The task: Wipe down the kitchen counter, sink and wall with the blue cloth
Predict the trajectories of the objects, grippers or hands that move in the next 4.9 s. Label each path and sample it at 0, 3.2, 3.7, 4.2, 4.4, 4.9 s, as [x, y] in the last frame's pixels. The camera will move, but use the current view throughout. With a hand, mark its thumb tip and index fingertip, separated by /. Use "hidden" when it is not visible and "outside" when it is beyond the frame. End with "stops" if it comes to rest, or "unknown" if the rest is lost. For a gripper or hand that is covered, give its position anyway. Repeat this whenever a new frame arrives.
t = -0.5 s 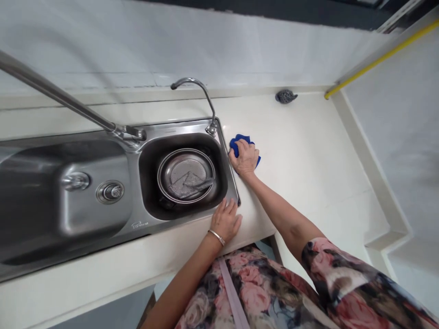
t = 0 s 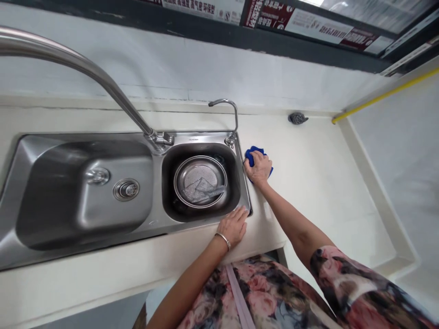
blue cloth: [256, 156] [257, 192] [255, 196] [260, 199] [252, 206] [191, 168]
steel steamer pot with grey rag: [200, 183] [258, 150] [274, 153] [285, 150] stops
left hand: [246, 224]/[248, 213] [237, 161]/[229, 162] [251, 161]/[252, 164] [255, 183]/[252, 174] [170, 211]/[164, 200] [164, 200]/[150, 192]
right hand: [247, 159]/[249, 154] [245, 203]/[249, 191] [246, 205]/[248, 194] [254, 208]/[254, 198] [248, 201]/[244, 195] [193, 169]/[196, 158]

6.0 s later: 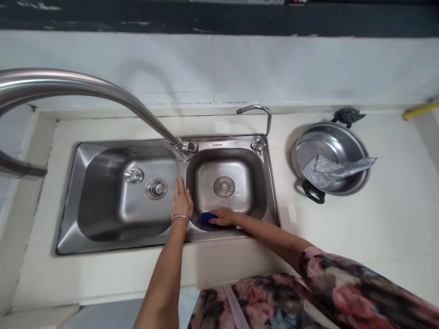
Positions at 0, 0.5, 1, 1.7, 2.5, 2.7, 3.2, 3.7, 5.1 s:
blue cloth: [209, 218] [222, 229] [199, 222] [252, 154] [265, 217] [261, 195] [253, 158] [230, 143] [220, 147]
right hand: [209, 223]/[207, 216] [220, 235]/[220, 228] [198, 228]/[200, 222] [251, 168]/[245, 167] [263, 224]/[260, 210] [262, 203]/[260, 190] [251, 166]/[252, 154] [233, 150]/[239, 137] [217, 155]/[218, 139]

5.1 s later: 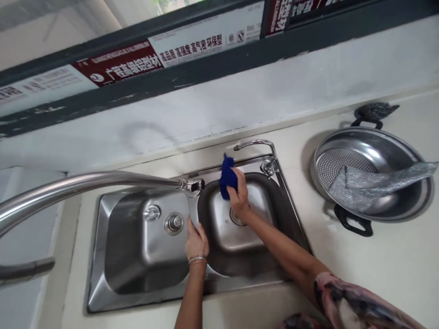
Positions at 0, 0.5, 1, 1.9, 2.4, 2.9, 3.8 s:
blue cloth: [228, 179] [203, 175] [193, 209] [207, 210] [198, 204] [200, 240] [207, 231]
right hand: [227, 187]/[225, 170] [195, 195]/[191, 183] [196, 226]/[186, 220] [207, 224]/[202, 215] [199, 208]/[194, 199] [203, 256]/[195, 248] [206, 238]/[200, 230]

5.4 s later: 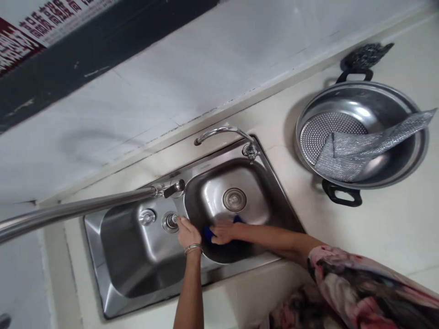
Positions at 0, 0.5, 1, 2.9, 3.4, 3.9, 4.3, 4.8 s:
blue cloth: [213, 232] [196, 205] hidden [225, 246] [270, 226] [247, 235] [230, 242] [271, 192]
left hand: [183, 219]/[181, 216] [184, 220]/[182, 217] [184, 220]/[182, 217] [185, 216]/[184, 211] [187, 216]/[185, 211] [188, 216]/[186, 211] [187, 216]/[186, 212] [191, 216]/[185, 213]
right hand: [209, 235]/[208, 228] [192, 203]/[195, 195] unknown

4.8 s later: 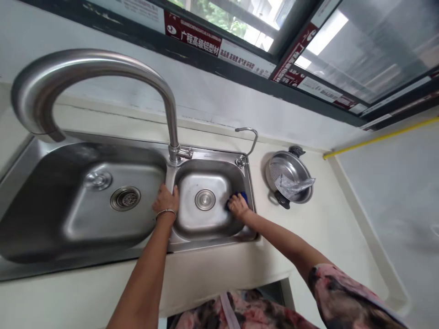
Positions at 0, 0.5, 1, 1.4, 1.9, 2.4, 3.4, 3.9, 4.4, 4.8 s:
blue cloth: [239, 198] [214, 199] [190, 199] [213, 179] [212, 168] [235, 188] [242, 174] [242, 212] [246, 170] [241, 159]

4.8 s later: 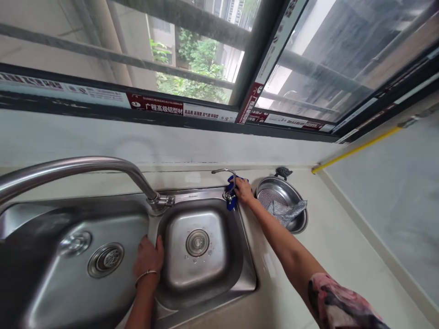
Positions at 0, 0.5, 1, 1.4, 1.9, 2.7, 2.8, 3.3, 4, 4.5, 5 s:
blue cloth: [232, 193] [234, 199] [243, 241] [247, 240] [248, 238] [249, 237] [249, 237] [250, 237] [249, 236] [252, 237] [246, 206]
small curved chrome faucet: [229, 172] [229, 172] [229, 172] [229, 172] [235, 176] [244, 167] [247, 167] [256, 169] [262, 183] [254, 194] [248, 186]
left hand: [159, 235]/[148, 238] [159, 233]/[149, 237] [157, 239]/[151, 241] [214, 190]/[207, 174] [236, 166]/[231, 168] [246, 164]/[253, 162] [250, 167]/[256, 164] [258, 177]/[259, 169] [263, 184]/[259, 188] [256, 186]/[248, 190] [254, 189]/[245, 191]
right hand: [237, 189]/[231, 182] [237, 198]/[235, 193] [248, 247]/[244, 238] [248, 249]/[246, 239] [247, 248]/[246, 238] [247, 248]/[246, 237] [248, 248]/[245, 237] [247, 247]/[246, 237] [247, 246]/[246, 235] [260, 237]/[256, 232] [261, 200]/[258, 199]

